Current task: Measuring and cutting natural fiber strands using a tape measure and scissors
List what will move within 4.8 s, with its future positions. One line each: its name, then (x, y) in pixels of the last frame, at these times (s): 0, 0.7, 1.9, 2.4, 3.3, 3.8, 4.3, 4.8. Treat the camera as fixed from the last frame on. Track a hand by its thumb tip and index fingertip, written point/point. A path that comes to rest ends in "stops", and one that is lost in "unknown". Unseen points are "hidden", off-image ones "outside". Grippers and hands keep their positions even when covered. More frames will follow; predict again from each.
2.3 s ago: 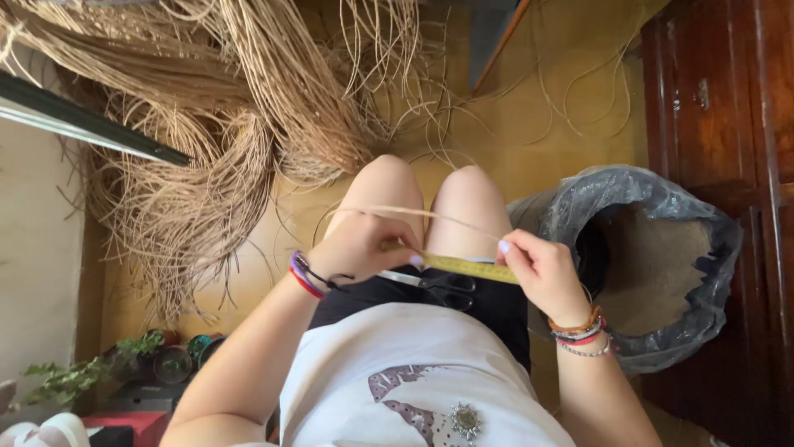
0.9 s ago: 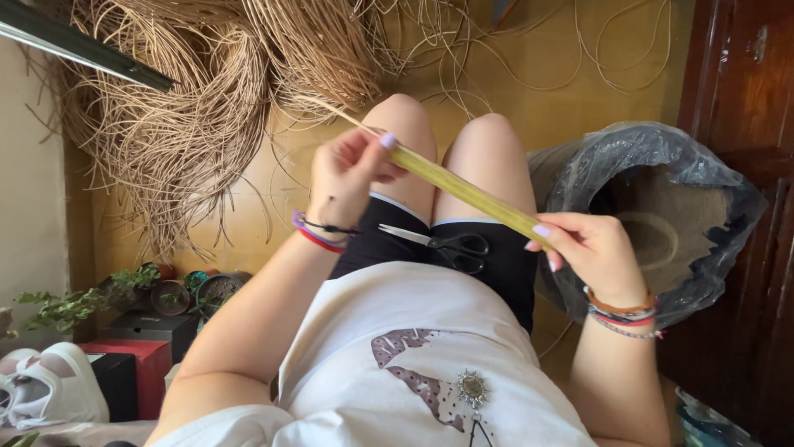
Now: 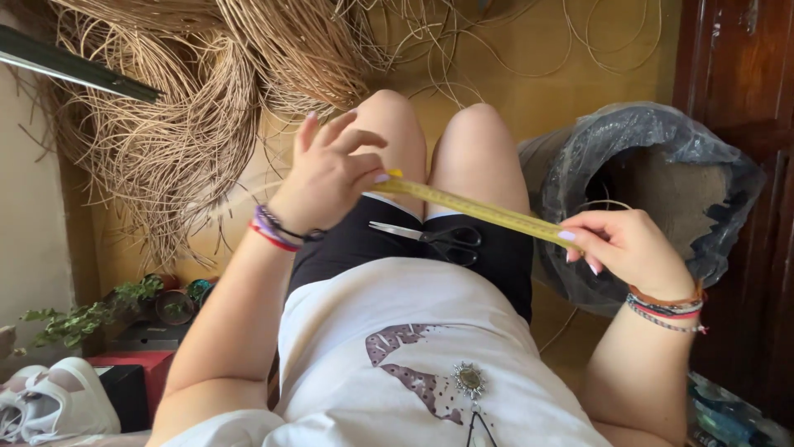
yellow tape measure: (469, 207) (493, 205) (489, 216) (488, 214) (470, 175) (498, 164) (494, 181) (494, 181)
black-handled scissors: (434, 238) (434, 238) (434, 238) (434, 238) (439, 236) (514, 202) (509, 191) (487, 223)
thin bunch of tan fiber strands: (469, 205) (478, 205) (472, 213) (482, 210) (469, 144) (490, 157) (504, 163) (494, 116)
left hand: (386, 176)/(377, 168) (410, 191)/(410, 184) (446, 209)/(438, 208) (464, 224)/(464, 205) (449, 155)/(447, 151) (481, 159)/(479, 160) (490, 173)/(520, 153) (456, 136)/(482, 123)
right hand: (569, 234)/(555, 235) (561, 226)/(545, 227) (519, 229)/(505, 224) (505, 219)/(496, 221) (463, 253)/(453, 226) (490, 241)/(494, 211) (476, 236)/(481, 221) (498, 253)/(486, 210)

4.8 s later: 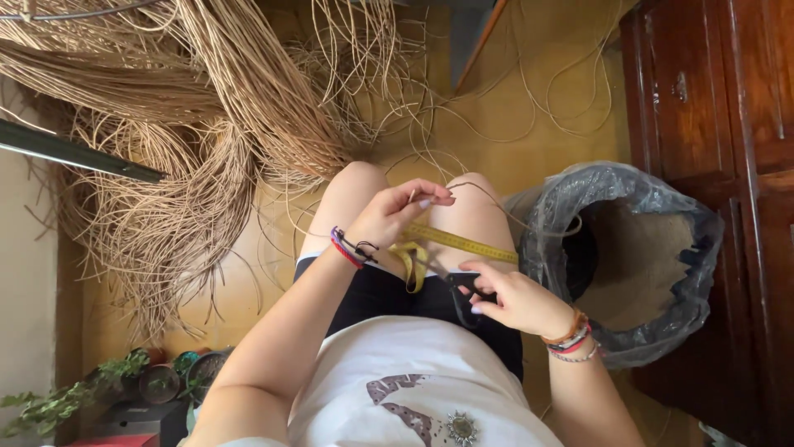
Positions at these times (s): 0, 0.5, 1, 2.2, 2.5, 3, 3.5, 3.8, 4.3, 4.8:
yellow tape measure: (434, 237) (434, 237) (434, 237) (419, 230) (410, 245) stops
black-handled scissors: (452, 281) (428, 293) stops
thin bunch of tan fiber strands: (459, 185) (457, 209) (444, 235) (431, 226) (475, 200) (449, 241) (437, 204) (462, 250) (465, 220) (476, 225)
left hand: (428, 203)/(449, 191) (431, 226)/(453, 228) (433, 225)/(462, 218) (419, 221)/(421, 216) (450, 220)/(463, 207) (452, 237)/(463, 218) (313, 168)/(326, 164) (374, 204)/(382, 171) (344, 208)/(357, 204) (370, 214)/(382, 189)
right hand: (477, 307)/(463, 267) (443, 280)/(440, 276) (420, 275)/(438, 265) (447, 232)/(441, 216) (497, 222)/(476, 208) (464, 251)/(451, 257) (552, 242)/(539, 239) (512, 270)/(510, 268) (577, 263)/(573, 258) (572, 264)/(571, 262)

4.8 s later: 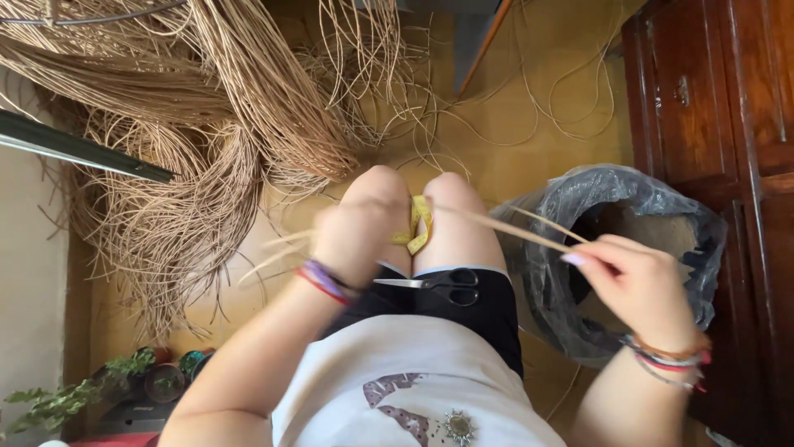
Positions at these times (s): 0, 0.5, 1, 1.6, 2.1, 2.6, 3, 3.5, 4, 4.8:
thin bunch of tan fiber strands: (479, 220) (488, 239) (485, 269) (482, 250) (489, 264) (490, 276) (465, 229) (455, 216) (464, 223) (471, 261)
left hand: (375, 209)/(387, 185) (423, 257)/(445, 229) (454, 248)/(441, 196) (436, 258)/(448, 254) (468, 274)/(469, 275) (498, 294)/(503, 230) (361, 243)/(386, 204) (354, 212)/(345, 214) (353, 209)/(353, 207) (474, 284)/(460, 259)
right hand: (572, 258)/(572, 255) (535, 256)/(531, 252) (491, 264)/(489, 268) (516, 260)/(514, 259) (497, 260)/(490, 264) (492, 269)/(503, 276) (552, 260)/(550, 260) (559, 256)/(558, 253) (571, 256)/(565, 260) (475, 263)/(476, 270)

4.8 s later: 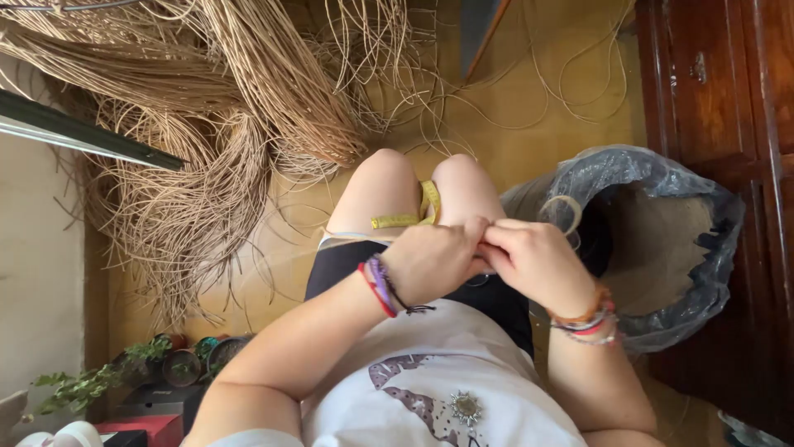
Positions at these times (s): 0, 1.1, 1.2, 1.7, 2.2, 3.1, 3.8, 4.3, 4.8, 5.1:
black-handled scissors: (469, 278) (469, 278) (469, 278) (469, 278) (469, 278) (469, 278) (464, 247) (459, 242) (429, 275) (430, 276)
thin bunch of tan fiber strands: (481, 243) (454, 241) (468, 242) (445, 232) (467, 237) (443, 191) (443, 210) (453, 228) (441, 201) (455, 221)
left hand: (484, 266)/(470, 242) (448, 270)/(441, 210) (470, 253)/(457, 239) (380, 236)/(373, 250) (452, 249)/(443, 245) (417, 209)/(418, 224) (426, 227)/(432, 236) (450, 236)/(453, 257) (425, 208)/(429, 224) (445, 229)/(448, 246)
right hand: (485, 246)/(486, 252) (483, 243)/(483, 247) (471, 246)/(479, 254) (514, 242)/(522, 254) (486, 237)/(483, 243) (460, 258)/(454, 241) (475, 297)/(459, 263) (456, 283)/(456, 266) (456, 278)/(447, 271) (464, 235)/(465, 208)

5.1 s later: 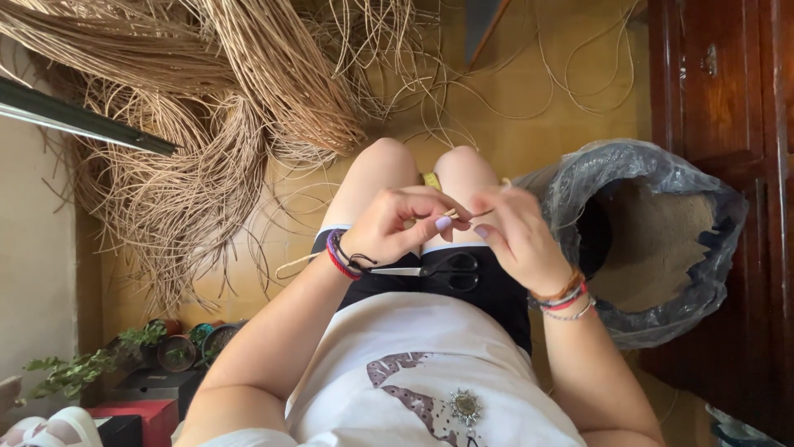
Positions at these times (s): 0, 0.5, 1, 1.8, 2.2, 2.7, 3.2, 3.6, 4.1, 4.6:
thin bunch of tan fiber strands: (462, 215) (465, 180) (450, 186) (442, 181) (407, 225) (466, 198) (483, 180) (506, 206) (506, 243) (506, 241)
left hand: (452, 223)/(455, 242) (464, 181)/(471, 191) (455, 183)/(459, 173) (327, 146)/(325, 142) (497, 245)/(524, 184) (351, 192)/(360, 190) (373, 174)/(358, 177) (439, 218)/(442, 230) (475, 258)/(485, 203) (521, 255)/(488, 239)
right hand: (469, 228)/(471, 200) (480, 201)/(462, 206) (449, 204)/(441, 204) (567, 219)/(565, 232) (504, 233)/(505, 232) (562, 214)/(568, 216) (611, 212)/(611, 219) (573, 229)/(581, 231) (532, 243)/(530, 240) (511, 245)/(531, 254)

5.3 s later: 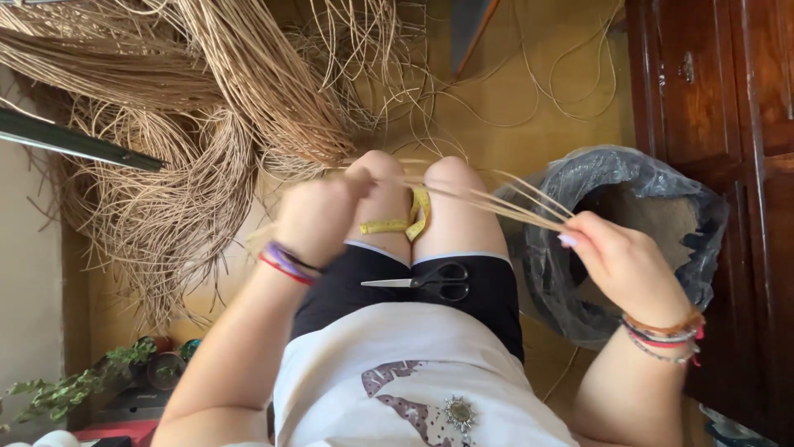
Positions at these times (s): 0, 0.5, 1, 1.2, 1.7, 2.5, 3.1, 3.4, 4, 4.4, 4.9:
thin bunch of tan fiber strands: (469, 196) (487, 224) (497, 245) (478, 198) (489, 211) (488, 248) (471, 230) (454, 230) (452, 238) (446, 238) (436, 241)
left hand: (342, 205)/(364, 192) (419, 231)/(435, 221) (471, 246)/(479, 239) (362, 182)/(366, 180) (364, 214)/(374, 210) (490, 262)/(475, 242) (445, 237)/(435, 231) (447, 249)/(417, 205) (455, 257)/(462, 213) (430, 255)/(425, 237) (438, 256)/(438, 228)
right hand: (568, 239)/(571, 240) (533, 246)/(537, 249) (517, 251)/(522, 251) (589, 252)/(594, 262) (578, 244)/(583, 252) (493, 248)/(490, 244) (502, 238)/(501, 238) (493, 244)/(489, 243) (463, 246)/(459, 238) (476, 243)/(463, 233) (460, 244)/(456, 245)

